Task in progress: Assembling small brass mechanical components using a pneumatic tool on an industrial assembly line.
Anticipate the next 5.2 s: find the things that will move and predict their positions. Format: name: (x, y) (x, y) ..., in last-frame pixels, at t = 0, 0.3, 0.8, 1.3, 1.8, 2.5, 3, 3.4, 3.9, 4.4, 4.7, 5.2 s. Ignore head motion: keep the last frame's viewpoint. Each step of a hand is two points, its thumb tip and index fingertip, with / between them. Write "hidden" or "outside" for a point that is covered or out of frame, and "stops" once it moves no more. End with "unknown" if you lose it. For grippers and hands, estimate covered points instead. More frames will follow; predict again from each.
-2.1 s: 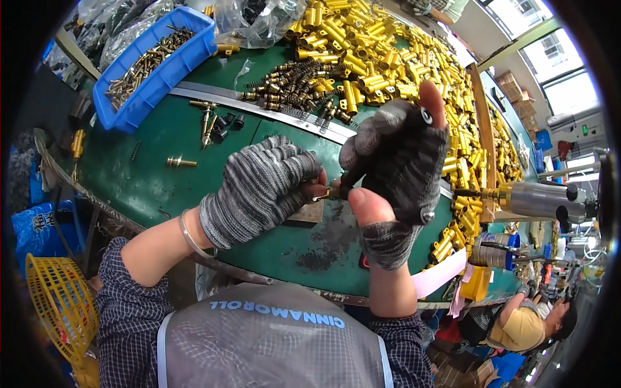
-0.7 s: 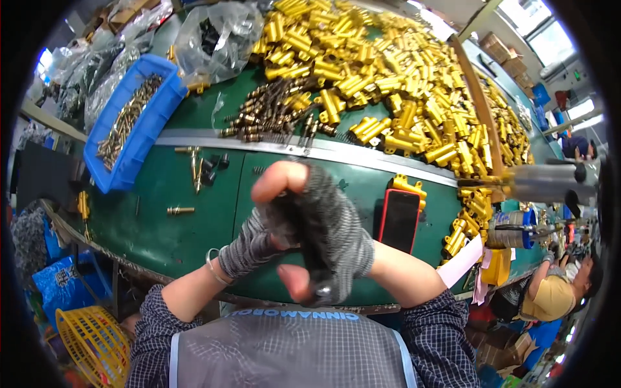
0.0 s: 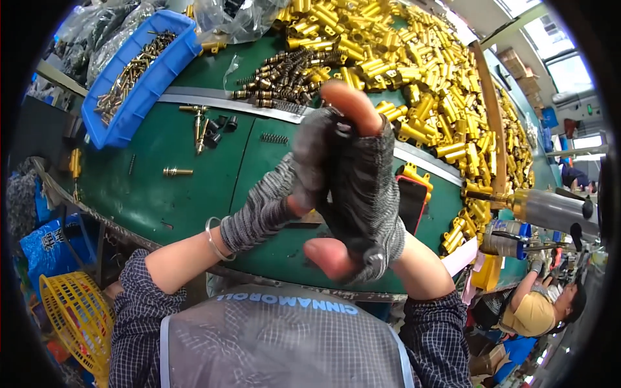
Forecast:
black-handled pliers: (335, 184) (335, 205) (335, 218) (362, 208) (394, 194) (365, 194) (295, 169) (332, 181) (371, 194) (400, 204) (351, 210) (335, 213)
gold cylinder housing: hidden (305, 202) (295, 190) (302, 202) (323, 211) (325, 203) hidden hidden hidden (307, 197) (312, 214) (300, 207)
brass push rod: hidden hidden hidden (318, 208) (313, 218) hidden hidden hidden hidden (329, 218) (331, 226) hidden
left hand: (322, 212)/(312, 165) (315, 210)/(320, 169) (316, 219)/(312, 213) (301, 196)/(328, 175) (320, 224)/(323, 198) (330, 202)/(334, 185) (329, 197)/(334, 175) (336, 185)/(343, 174) (339, 201)/(339, 192) (315, 221)/(326, 191) (308, 222)/(315, 189) (308, 231)/(313, 215)
right hand: (302, 262)/(317, 123) (368, 205)/(382, 168) (320, 214)/(321, 186) (336, 191)/(338, 162) (368, 234)/(414, 143) (417, 292)/(492, 133) (303, 283)/(411, 136) (276, 237)/(328, 155) (301, 283)/(359, 195) (393, 280)/(442, 230) (327, 215)/(330, 195) (318, 218)/(320, 202)

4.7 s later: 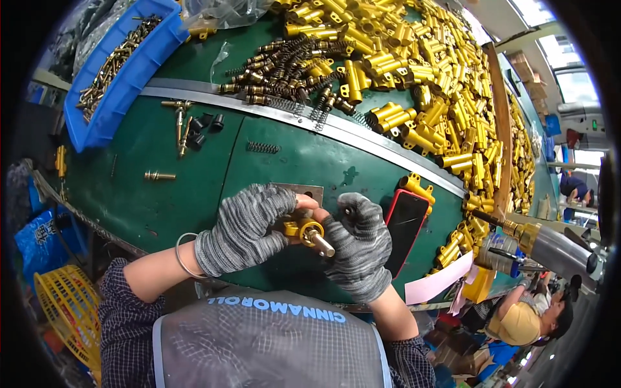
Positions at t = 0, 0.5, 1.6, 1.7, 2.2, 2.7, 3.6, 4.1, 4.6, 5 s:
black-handled pliers: (344, 228) (328, 230) hidden hidden (334, 237) (340, 229) hidden hidden hidden hidden
gold cylinder housing: (303, 231) (289, 228) (300, 230) (297, 232) (292, 228) (301, 227) (304, 210) (291, 196) (293, 193) (302, 207)
brass push rod: (322, 244) hidden (306, 237) (303, 238) (288, 232) (322, 255) (319, 213) (298, 186) (303, 185) (306, 202)
left hand: (297, 240)/(306, 205) (297, 261)/(302, 247) (308, 263)/(323, 229) (309, 263)/(321, 219) (284, 257)/(300, 238) (230, 183)/(240, 170) unknown
right hand: (318, 231)/(323, 211) (309, 234)/(311, 218) (310, 235)/(314, 221) (310, 233)/(312, 219) (314, 242)/(310, 225) (317, 232)/(319, 229) (314, 223)/(315, 205) (309, 213)/(305, 189) (317, 211)/(312, 188) (320, 226)/(319, 198)

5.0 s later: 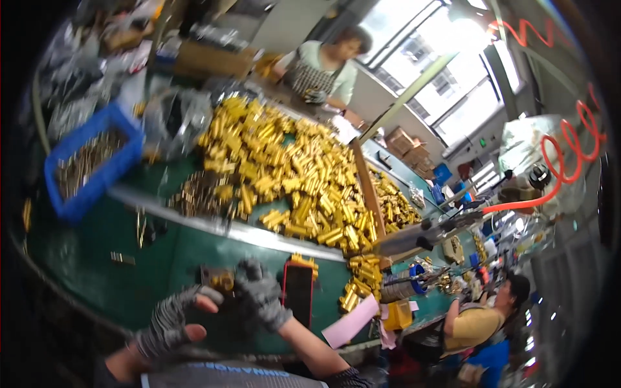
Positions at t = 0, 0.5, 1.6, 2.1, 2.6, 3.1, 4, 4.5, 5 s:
black-handled pliers: hidden hidden hidden hidden (230, 245) (239, 267) (250, 293) (240, 282) (243, 283)
brass push rod: (225, 270) (230, 277) hidden hidden hidden hidden (226, 270) (228, 294) (232, 297)
left hand: (208, 335)/(212, 311) (219, 267)/(215, 262) (226, 282)/(218, 275) (227, 279)/(223, 271) (227, 272)/(224, 266) (230, 270)/(229, 262) (231, 283)/(228, 277) (194, 264)/(200, 260) (234, 285)/(229, 275)
right hand: (238, 294)/(233, 273) (233, 287)/(233, 271) (231, 296)/(230, 280) (238, 290)/(227, 270) (255, 290)/(285, 194) (200, 287)/(220, 222) (238, 283)/(245, 268) (230, 288)/(227, 274) (232, 295)/(230, 277)

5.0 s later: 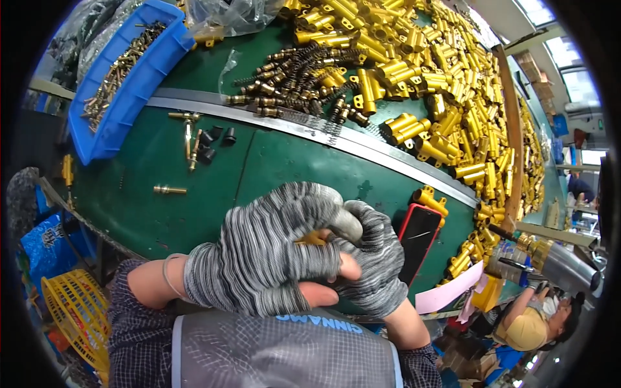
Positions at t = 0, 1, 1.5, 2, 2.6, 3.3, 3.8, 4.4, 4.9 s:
black-handled pliers: (347, 239) (355, 241) (349, 228) (406, 267) (344, 333) (366, 293) (422, 262) (409, 296) (409, 335)
gold cylinder housing: (312, 239) (318, 247) (315, 240) (319, 249) (319, 249) (330, 251) (338, 253) (332, 241) (331, 241)
brass push rod: (324, 266) (334, 273) (328, 255) (337, 268) (337, 268) hidden hidden (322, 247) (323, 251)
black rubber boot: (206, 155) hidden hidden (244, 184) (313, 309) (325, 284) (332, 266) (313, 252) (314, 252)
black rubber boot: hidden hidden hidden (229, 189) (207, 200) (186, 211) stops
left hand: (331, 289)/(327, 259) (238, 140)/(248, 150) (229, 158)/(238, 137) (253, 202)/(247, 158) (310, 302)/(307, 276) (350, 303)/(350, 263) (342, 270)/(342, 257) (328, 259)/(324, 237) (330, 264)/(330, 234)
right hand: (325, 253)/(328, 229) (328, 259)/(331, 237) (328, 252)/(332, 230) (341, 266)/(361, 244) (323, 313)/(324, 322) (365, 280)/(359, 251) (390, 275)/(425, 216) (467, 359)/(518, 211) (411, 379)/(519, 273)

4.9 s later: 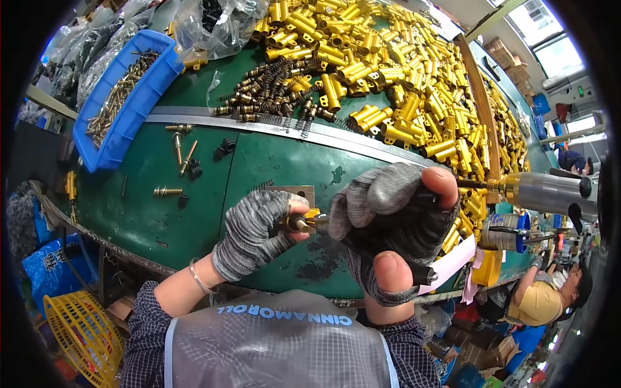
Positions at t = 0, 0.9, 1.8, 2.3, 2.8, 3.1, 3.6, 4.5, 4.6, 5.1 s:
black-handled pliers: (359, 233) (329, 200) hidden hidden (375, 114) (379, 121) (403, 137) (373, 204) (375, 206) (384, 207)
gold cylinder housing: (309, 217) (288, 213) hidden hidden hidden hidden hidden hidden hidden hidden
gold cylinder housing: hidden hidden hidden (325, 128) (255, 182) (285, 197) (295, 206) (303, 216) (303, 217) (280, 212)
left hand: (309, 236)/(304, 206) (303, 232)/(298, 197) outside (299, 141)/(298, 137) (255, 185)/(249, 162) (288, 214)/(284, 187) (282, 218)/(290, 194) (315, 220)/(314, 212) (313, 218)/(317, 217) (170, 191)/(171, 182)
right hand: (384, 297)/(450, 157) (305, 224)/(310, 205) (406, 149)/(416, 129) (336, 141)/(350, 130) (327, 96)/(332, 77) (329, 101)/(338, 87) (340, 107)/(347, 97) (338, 222)/(355, 169) (340, 224)/(359, 169) (354, 224)/(374, 173)

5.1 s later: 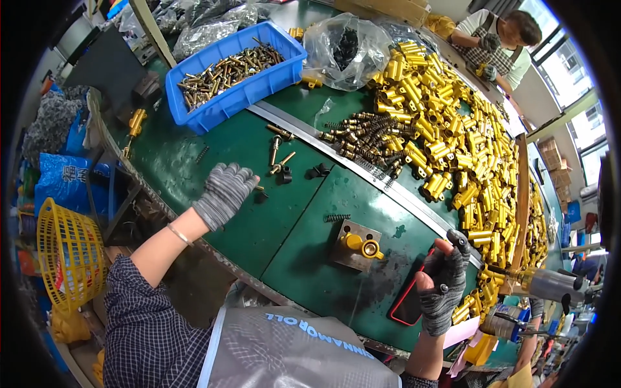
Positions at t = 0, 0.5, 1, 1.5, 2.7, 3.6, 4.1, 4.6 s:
black-handled pliers: (439, 267) (428, 258) (387, 260) (384, 258) (433, 263) (439, 246) (466, 265) (382, 259)
gold cylinder housing: (362, 245) (362, 245) (374, 239) (377, 250) (383, 253) (379, 250) (379, 250) hidden
brass push rod: (252, 185) (372, 215) (372, 239) (375, 238) (380, 242) (326, 227) (306, 220) (379, 257)
left hand: (248, 183)/(253, 175) (361, 225)/(366, 213) (374, 245)/(380, 234) (371, 249)/(372, 237) (380, 249)/(375, 240) (343, 207)/(345, 200) (294, 209)/(301, 210) (366, 259)/(377, 246)
right hand: (415, 273)/(438, 240) (391, 261)/(410, 234) (369, 256)/(384, 241) (366, 255)/(381, 239) (452, 293)/(503, 211) (471, 244)/(501, 176) (461, 284)/(501, 236) (364, 254)/(384, 238)

